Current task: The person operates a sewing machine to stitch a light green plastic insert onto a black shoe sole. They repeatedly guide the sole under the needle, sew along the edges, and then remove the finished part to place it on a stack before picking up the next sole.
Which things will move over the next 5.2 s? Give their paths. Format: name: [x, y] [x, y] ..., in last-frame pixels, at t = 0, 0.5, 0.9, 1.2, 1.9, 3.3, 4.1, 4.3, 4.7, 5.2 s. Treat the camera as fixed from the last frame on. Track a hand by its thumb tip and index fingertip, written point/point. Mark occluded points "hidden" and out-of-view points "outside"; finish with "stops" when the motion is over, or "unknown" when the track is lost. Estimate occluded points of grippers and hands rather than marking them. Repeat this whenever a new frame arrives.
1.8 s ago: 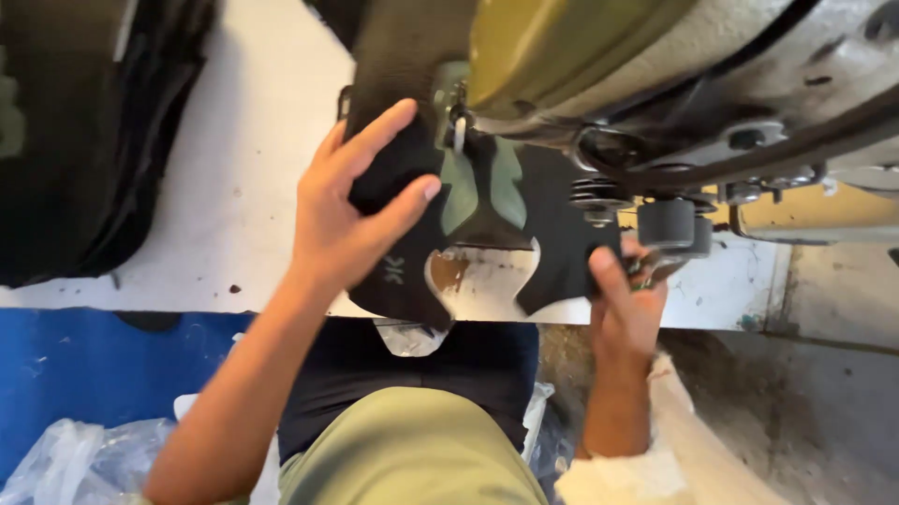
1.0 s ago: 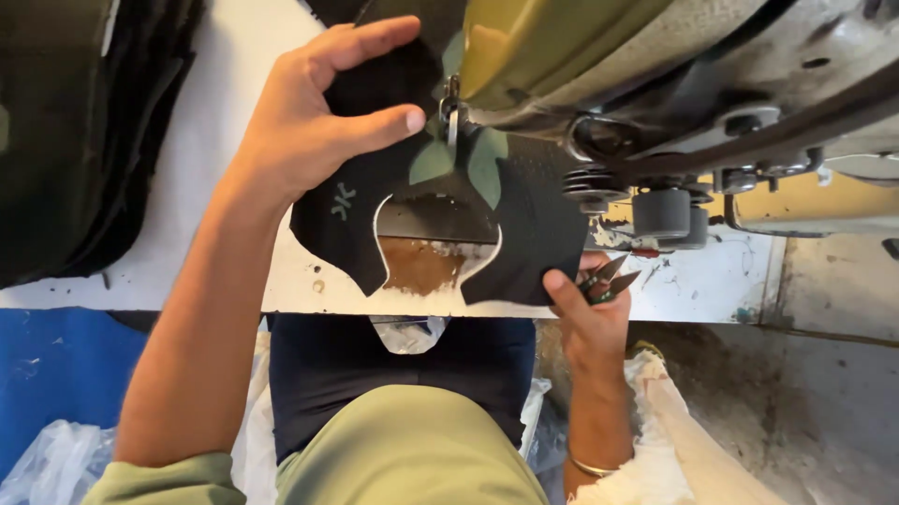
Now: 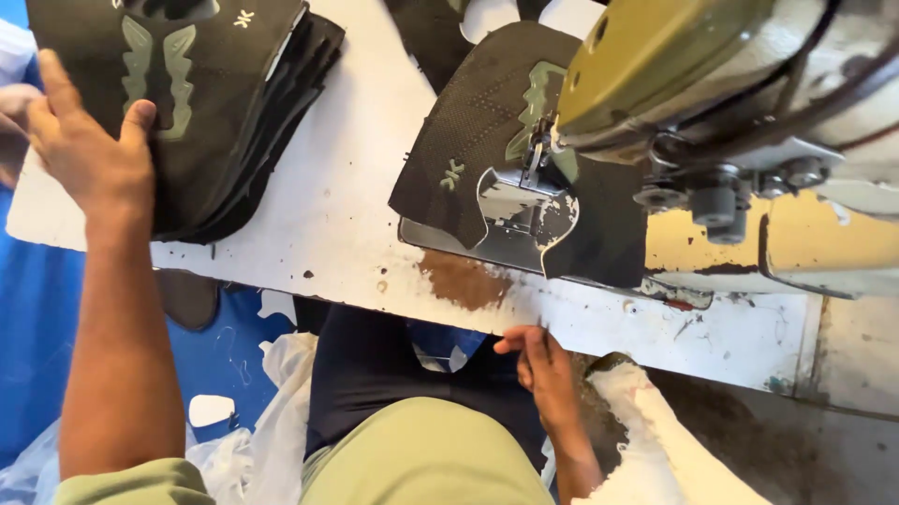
black shoe upper with green insert: [157, 87] [342, 192] [541, 306] [560, 256] [553, 191] [552, 186] [549, 168] [545, 168] [540, 148] [560, 150]
green-handled thread snips: [545, 344] [540, 390] [618, 367] [650, 301] [647, 245] stops
right hand: [539, 330]/[512, 333] [510, 413]/[496, 359] [558, 344]/[585, 313] [581, 298]/[599, 252] [585, 234]/[594, 202] [601, 230]/[602, 210] [614, 212]/[620, 198] [589, 225]/[607, 209] [636, 201]/[629, 193] [601, 214]/[616, 202]

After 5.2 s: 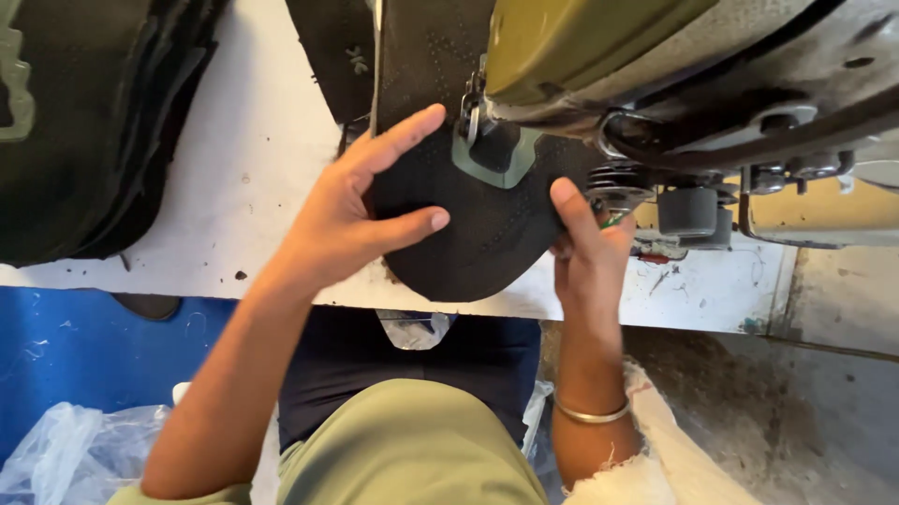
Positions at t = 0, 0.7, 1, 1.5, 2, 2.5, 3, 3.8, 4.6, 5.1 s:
black shoe upper with green insert: [492, 129] [502, 131] [520, 157] [515, 169] [508, 169] [476, 178] [480, 165] [471, 140] [473, 97] [474, 51]
black shoe upper with green insert: [35, 91] [35, 91] [35, 91] [35, 91] [35, 91] [35, 91] [35, 91] [35, 91] [35, 91] outside
green-handled thread snips: [612, 217] [636, 218] [544, 294] [618, 262] [691, 231] [592, 311] [619, 305] [621, 284] [617, 262] [528, 308]
left hand: [443, 222]/[438, 117] [420, 174]/[420, 120] [449, 213]/[424, 170] [454, 203]/[441, 97] [458, 222]/[427, 150] [417, 173]/[416, 112] [419, 174]/[413, 100] [413, 161]/[406, 76] [409, 78]/outside outside
right hand: [562, 184]/[579, 166] [591, 196]/[612, 201] [507, 263]/[508, 290] [515, 288]/[513, 278] [635, 223]/[652, 193] [543, 307]/[562, 299] [563, 300]/[582, 290] [571, 280]/[591, 278] [578, 250]/[586, 258] [506, 305]/[494, 305]

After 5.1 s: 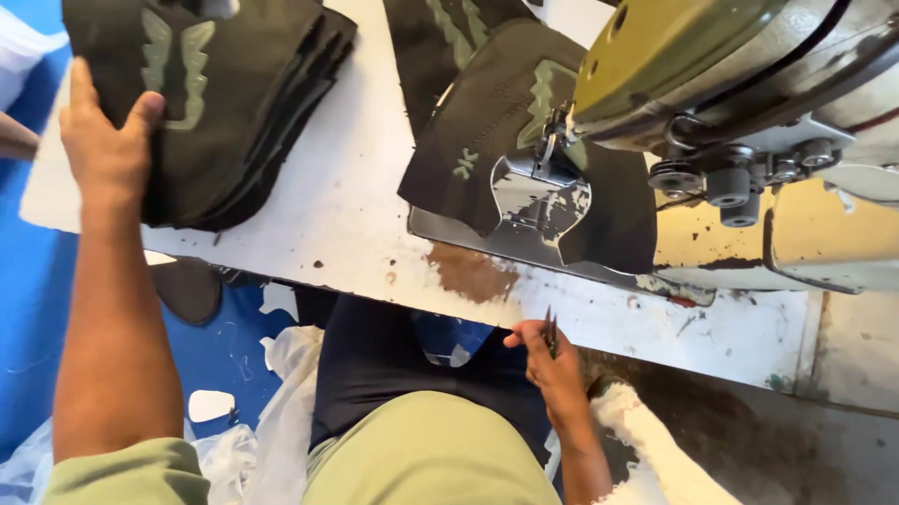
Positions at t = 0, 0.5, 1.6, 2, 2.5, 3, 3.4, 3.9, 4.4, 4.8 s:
black shoe upper with green insert: [541, 119] [541, 119] [541, 119] [541, 119] [532, 57] [497, 21] [458, 57] stops
black shoe upper with green insert: [176, 73] hidden [527, 216] [526, 202] [525, 202] [525, 202] [528, 197] [531, 183] [527, 183] [519, 157]
green-handled thread snips: [551, 334] [530, 377] [639, 270] [636, 238] [636, 241] [635, 244] [634, 247] [646, 228] [623, 253] [619, 228]
right hand: [531, 328]/[519, 330] [492, 405]/[481, 355] [574, 261]/[578, 228] [613, 236]/[606, 216] [610, 164]/[623, 165] [624, 204]/[625, 203] [578, 228]/[593, 203] [599, 203]/[608, 191] [574, 225]/[590, 207] [615, 190]/[621, 169]

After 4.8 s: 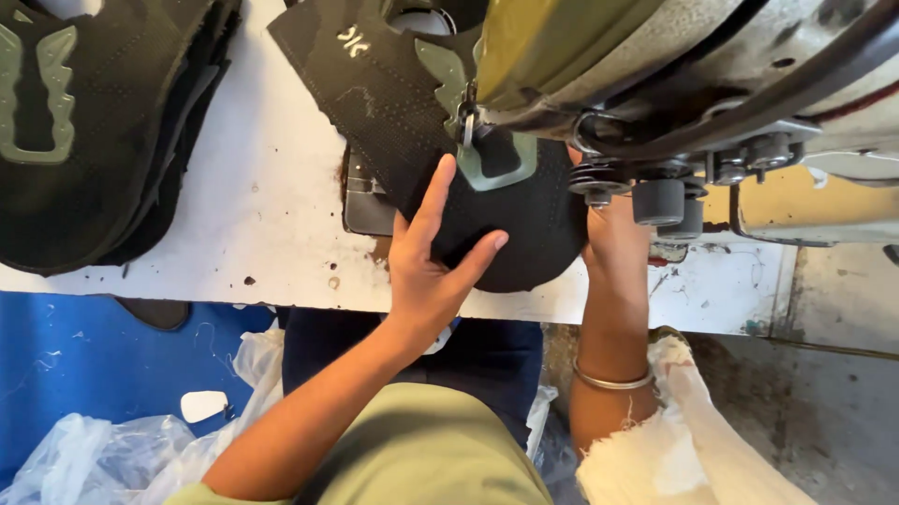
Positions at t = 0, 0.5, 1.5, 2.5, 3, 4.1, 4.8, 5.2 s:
black shoe upper with green insert: [478, 129] [502, 133] [516, 128] [512, 172] [499, 181] [481, 171] [472, 150] [475, 119]
green-handled thread snips: [598, 201] [608, 226] [617, 232] [552, 296] [666, 241] [568, 326] [613, 308] [628, 296]
left hand: [501, 242]/[450, 162] [449, 223]/[453, 132] [423, 168]/[428, 123] [447, 198]/[427, 100] [452, 216]/[426, 152] [426, 158]/[435, 95] [426, 133]/[425, 55] [434, 110]/[435, 15]
right hand: [592, 158]/[598, 131] [555, 205]/[570, 195] [579, 208]/[588, 207] [541, 293]/[544, 275] [616, 234]/[631, 211] [525, 328]/[545, 313] [559, 310]/[585, 293] [571, 294]/[597, 277]

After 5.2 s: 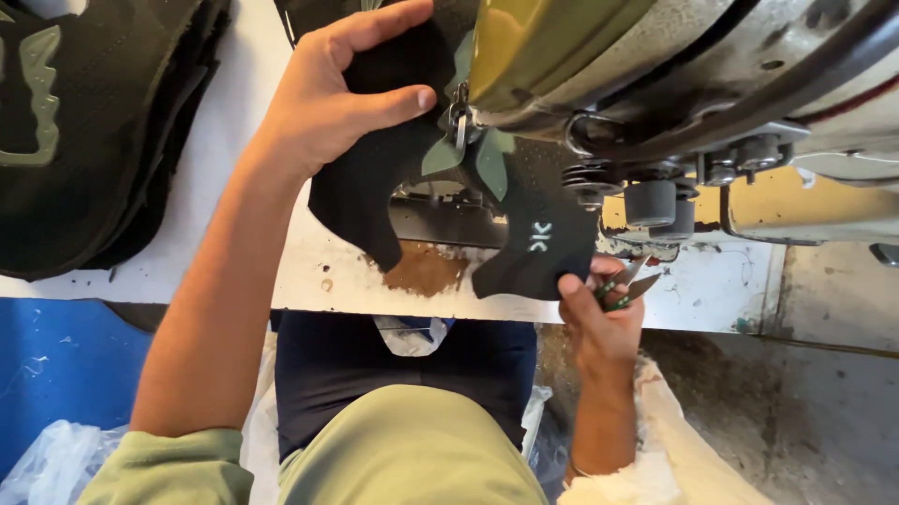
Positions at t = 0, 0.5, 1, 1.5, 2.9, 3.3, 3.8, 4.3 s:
black shoe upper with green insert: [471, 112] [480, 88] [480, 88] [480, 88] [480, 88] [480, 88] [462, 38] [437, 38]
black shoe upper with green insert: [28, 105] [28, 105] [35, 120] [432, 428] [489, 211] [493, 186] [485, 179] [485, 179]
green-handled thread snips: [624, 286] [587, 282] [524, 328] [530, 441] [610, 270] [616, 234] [614, 196] [616, 202]
left hand: [430, 106]/[428, 13] [280, 55]/[233, 16] [10, 129]/outside [350, 441]/[333, 405] [448, 224]/[410, 133] [457, 205]/[411, 118] [380, 5]/[399, 19] unknown
right hand: [568, 287]/[593, 269] [568, 279]/[544, 282] [500, 321]/[493, 324] [498, 476]/[498, 392] [540, 271]/[585, 207] [550, 233]/[574, 179] [578, 172]/[606, 169] [602, 135]/[585, 135]

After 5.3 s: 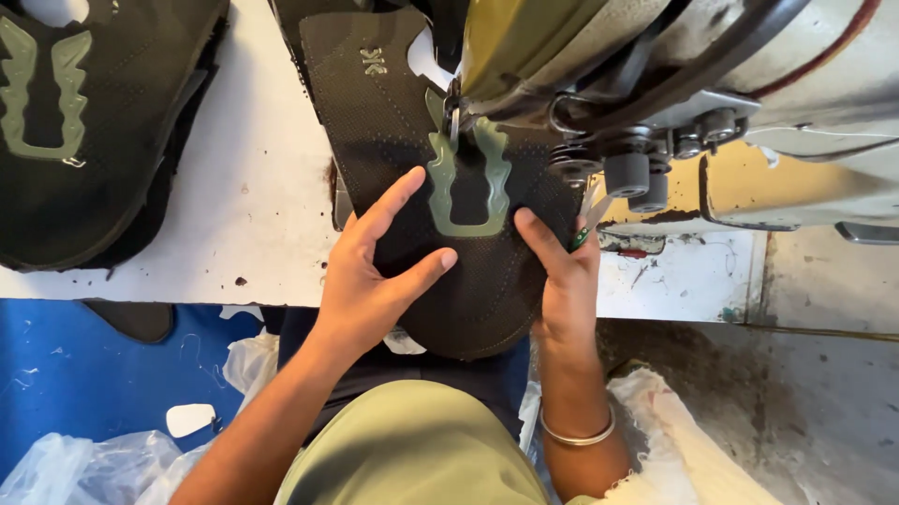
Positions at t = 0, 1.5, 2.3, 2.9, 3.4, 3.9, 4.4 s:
black shoe upper with green insert: [468, 180] [461, 154] [463, 136] [483, 143] [509, 164] [500, 182] [475, 186]
green-handled thread snips: [589, 224] [571, 217] [565, 218] [546, 261] [531, 294] hidden hidden
left hand: [450, 258]/[415, 173] [426, 233]/[405, 148] [424, 216]/[410, 121] [409, 180]/[416, 128] [475, 221]/[434, 161] [435, 197]/[414, 98] [434, 214]/[401, 148]
right hand: [523, 219]/[527, 190] [516, 201]/[523, 183] [522, 191]/[531, 182] [582, 189]/[586, 190] [497, 271]/[491, 276] [528, 288]/[520, 284] [609, 218]/[617, 192]

